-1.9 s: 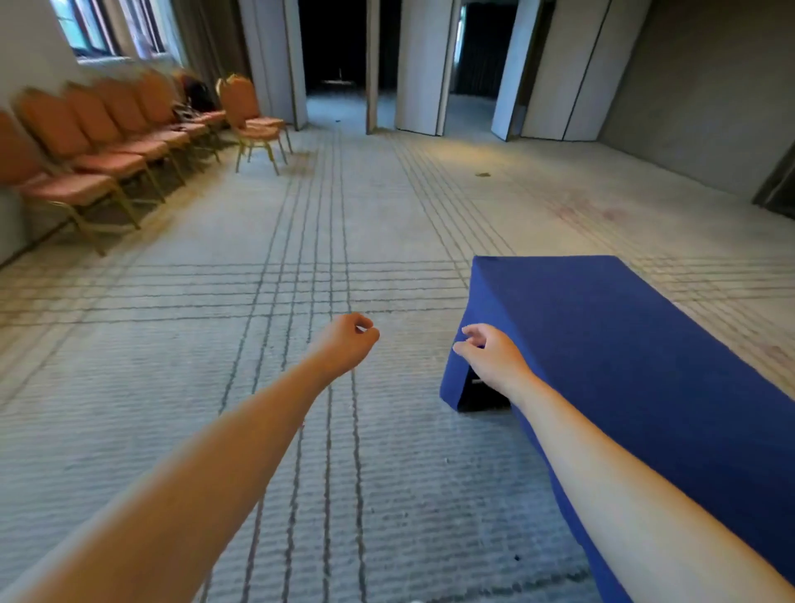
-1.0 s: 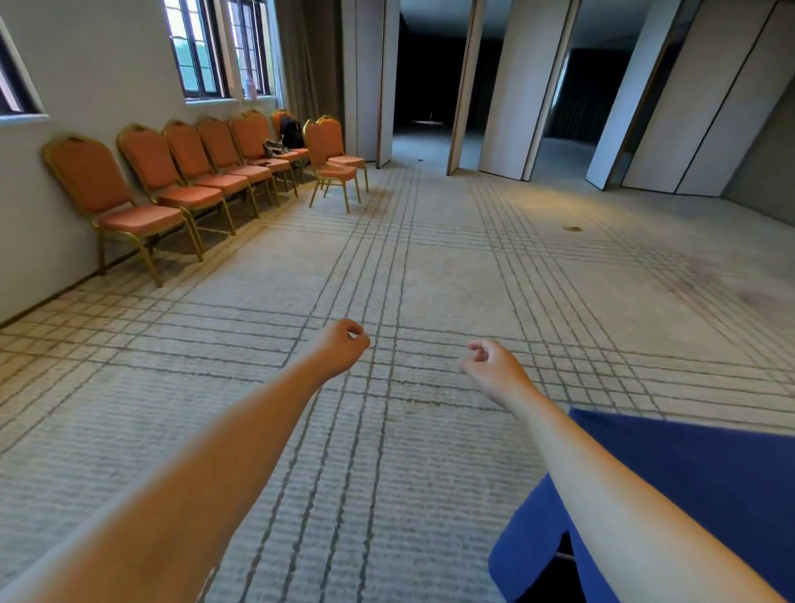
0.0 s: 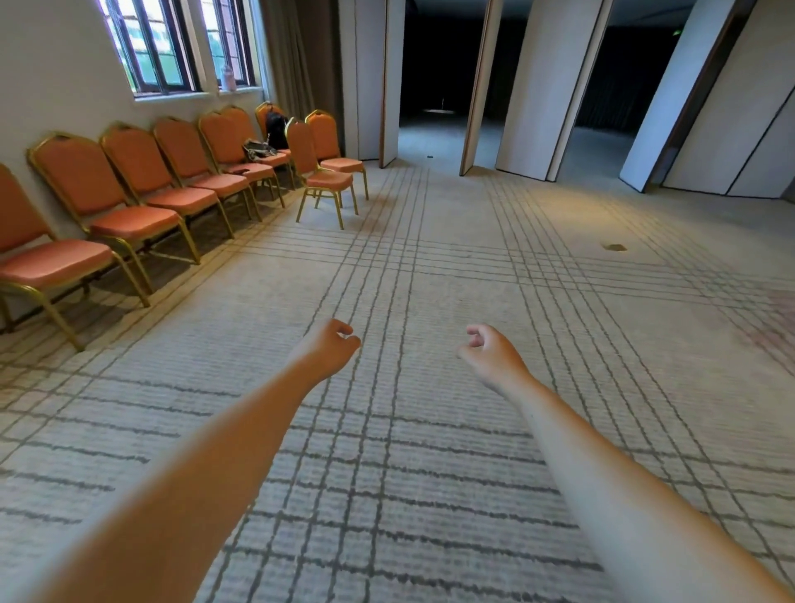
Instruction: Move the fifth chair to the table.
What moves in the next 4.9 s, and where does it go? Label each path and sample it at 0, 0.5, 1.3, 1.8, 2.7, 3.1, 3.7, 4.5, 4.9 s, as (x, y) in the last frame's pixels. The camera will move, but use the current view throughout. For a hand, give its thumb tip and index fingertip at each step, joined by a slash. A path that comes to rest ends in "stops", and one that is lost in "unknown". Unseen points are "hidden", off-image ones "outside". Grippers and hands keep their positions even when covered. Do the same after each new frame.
left hand: (358, 333)/(348, 329) (369, 240)/(364, 241) (387, 166)/(383, 169) (388, 149)/(386, 153) (391, 127)/(390, 129) (382, 120)/(381, 123) (378, 117)/(378, 118) (357, 116)/(356, 119) (347, 118)/(345, 122)
right hand: (454, 342)/(465, 328) (426, 241)/(433, 238) (419, 166)/(422, 167) (413, 150)/(416, 151) (407, 128)/(409, 129) (398, 121)/(399, 122) (391, 114)/(392, 115) (366, 111)/(365, 112) (354, 114)/(351, 115)

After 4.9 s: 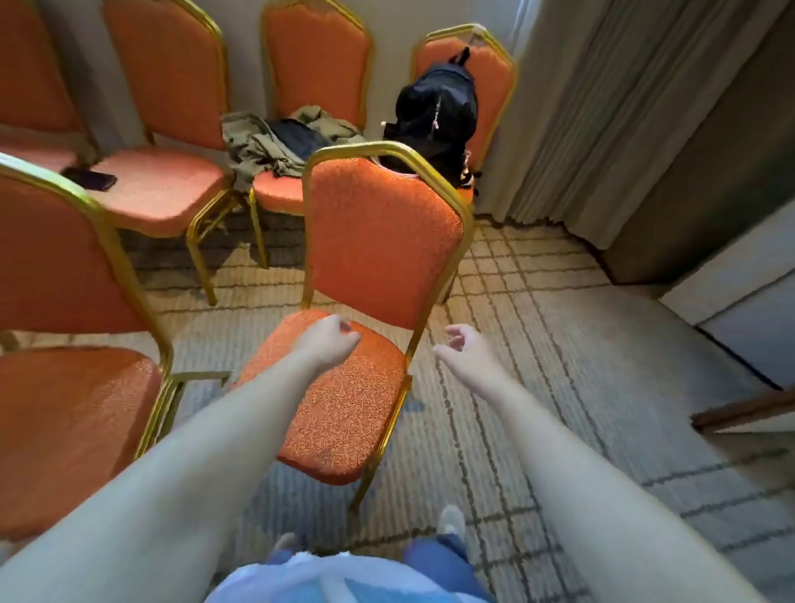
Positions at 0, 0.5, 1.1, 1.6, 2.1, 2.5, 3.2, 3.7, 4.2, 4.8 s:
orange banquet chair with gold frame: (348, 367) (348, 367) (348, 367) (348, 367) (348, 367) (327, 365) (323, 366) (329, 351) (318, 324) (339, 380)
left hand: (358, 334)/(350, 331) (313, 336)/(301, 341) (262, 348)/(253, 354) (260, 382)/(252, 388) (252, 414)/(231, 438) (247, 416)/(249, 437) (246, 407)/(251, 441) (238, 422)/(252, 455) (183, 444)/(220, 503) outside
right hand: (434, 345)/(445, 329) (381, 298)/(378, 285) (333, 287)/(329, 282) (315, 306)/(311, 300) (311, 316)/(316, 304) (314, 316)/(324, 319) (311, 316)/(329, 327) (303, 294)/(327, 304) (247, 255)/(275, 282) (236, 328)/(262, 352)

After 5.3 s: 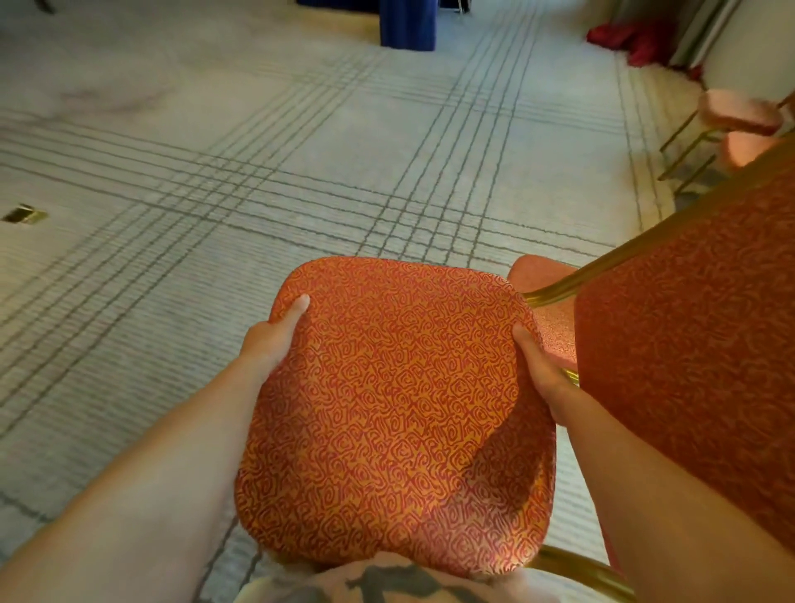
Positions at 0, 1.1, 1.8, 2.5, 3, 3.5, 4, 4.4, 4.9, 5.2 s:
orange banquet chair with gold frame: (441, 410) (411, 169) (405, 71) (437, 28) outside outside outside outside outside outside
left hand: (304, 296)/(287, 331) (327, 108)/(314, 144) (357, 19)/(346, 52) outside/(390, 17) outside outside outside outside outside outside
right hand: (511, 320)/(501, 349) (451, 117)/(456, 167) (449, 37)/(453, 84) (470, 3)/(473, 45) outside/(476, 14) outside outside outside outside outside

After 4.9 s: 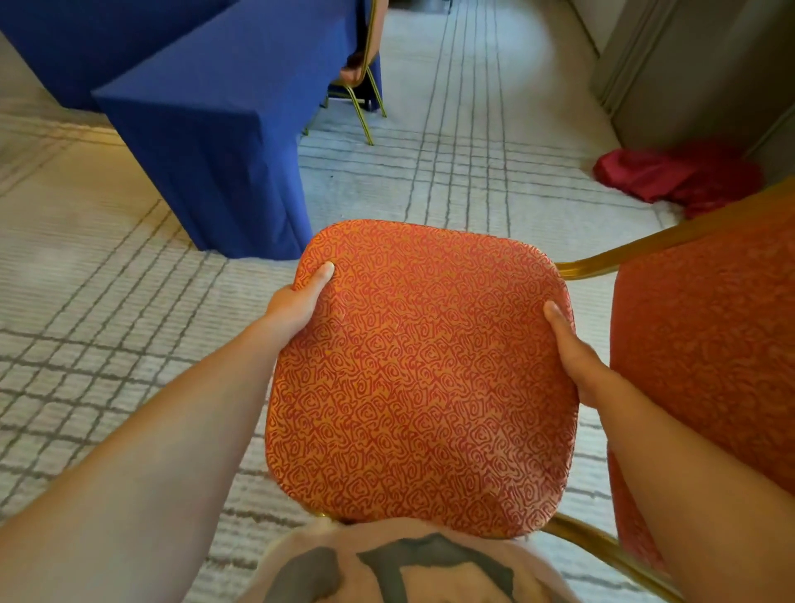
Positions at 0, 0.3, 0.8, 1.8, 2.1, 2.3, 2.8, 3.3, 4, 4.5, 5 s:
orange banquet chair with gold frame: (462, 379) (463, 287) (450, 151) (436, 61) (425, 38) (424, 34) (423, 40) (415, 87) (413, 118) (425, 116) (425, 116)
left hand: (331, 261)/(318, 292) (360, 189)/(347, 219) (376, 67)/(359, 100) (385, 7)/(372, 34) outside/(368, 12) outside/(369, 11) (380, 1)/(371, 24) (378, 56)/(372, 70) (379, 90)/(373, 103) (388, 85)/(384, 90) (401, 38)/(396, 47)
right hand: (552, 297)/(534, 333) (530, 219)/(522, 267) (504, 93)/(498, 145) (469, 22)/(466, 61) (457, 1)/(456, 37) outside/(453, 29) (446, 4)/(449, 38) (437, 63)/(438, 82) (436, 96)/(438, 111) (430, 77)/(435, 90) (429, 41)/(434, 47)

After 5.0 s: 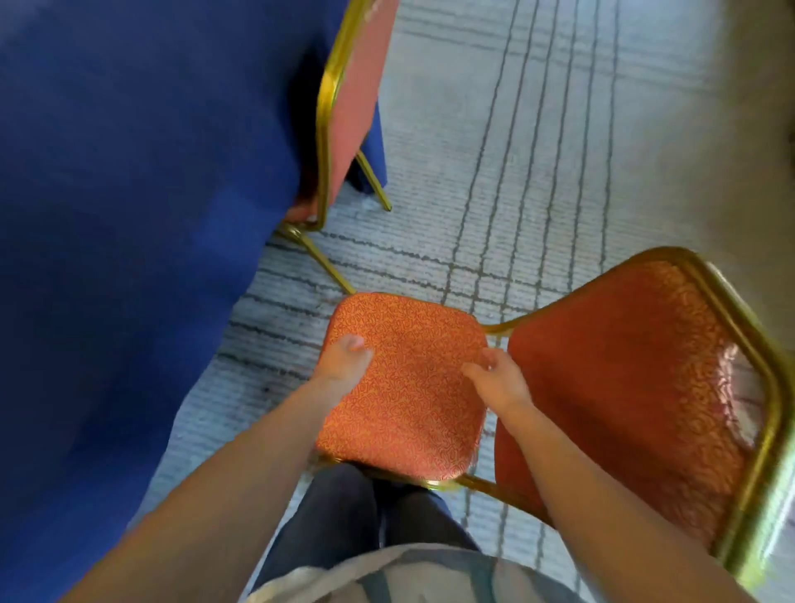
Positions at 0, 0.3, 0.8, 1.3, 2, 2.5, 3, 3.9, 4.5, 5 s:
orange banquet chair with gold frame: (441, 392) (441, 392) (441, 392) (441, 392) (441, 392) (441, 392) (443, 376) (441, 380) (381, 356) (303, 321)
left hand: (374, 353)/(364, 344) (375, 358)/(376, 356) (433, 444)/(418, 418) (543, 407)/(517, 392) (526, 415)/(533, 422) (520, 458)/(519, 461) (540, 472)/(531, 487) (536, 476)/(540, 515) (448, 453)/(458, 487) (298, 387)/(313, 423)
right hand: (461, 366)/(476, 355) (474, 368)/(492, 350) (549, 445)/(560, 395) (648, 406)/(637, 337) (593, 364)/(561, 327) (564, 340)/(539, 327) (555, 328)/(554, 319) (543, 329)/(549, 323) (472, 309)/(491, 310) (341, 260)/(365, 262)

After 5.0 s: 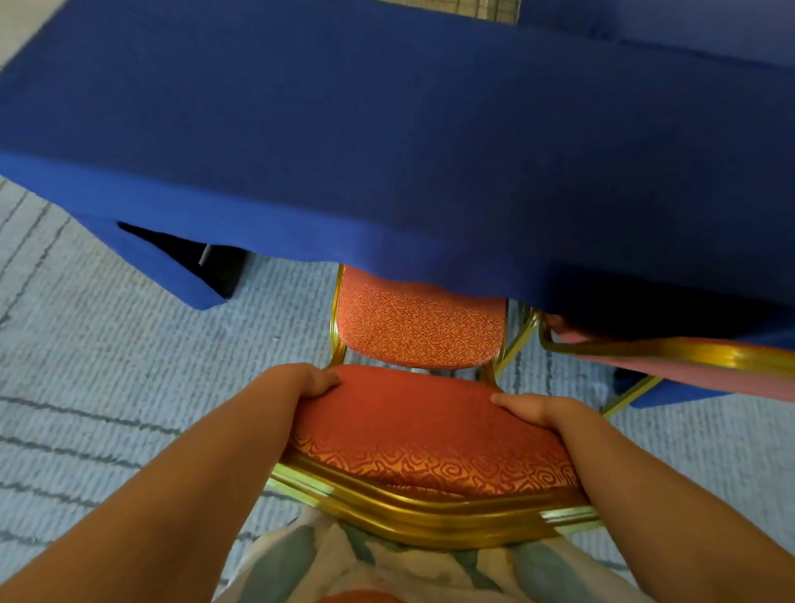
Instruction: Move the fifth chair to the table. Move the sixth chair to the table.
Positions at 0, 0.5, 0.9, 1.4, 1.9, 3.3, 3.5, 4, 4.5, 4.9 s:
orange banquet chair with gold frame: (422, 354) (442, 325) (448, 317) (454, 313) (439, 323) hidden hidden hidden hidden hidden
left hand: (342, 373)/(313, 390) (380, 294)/(348, 309) (388, 281)/(357, 295) (399, 277)/(374, 277) (337, 259)/(331, 262) outside outside outside outside outside
right hand: (489, 391)/(496, 418) (507, 327)/(514, 352) (513, 312)/(522, 335) (498, 298)/(502, 311) (445, 253)/(448, 246) outside outside outside outside outside

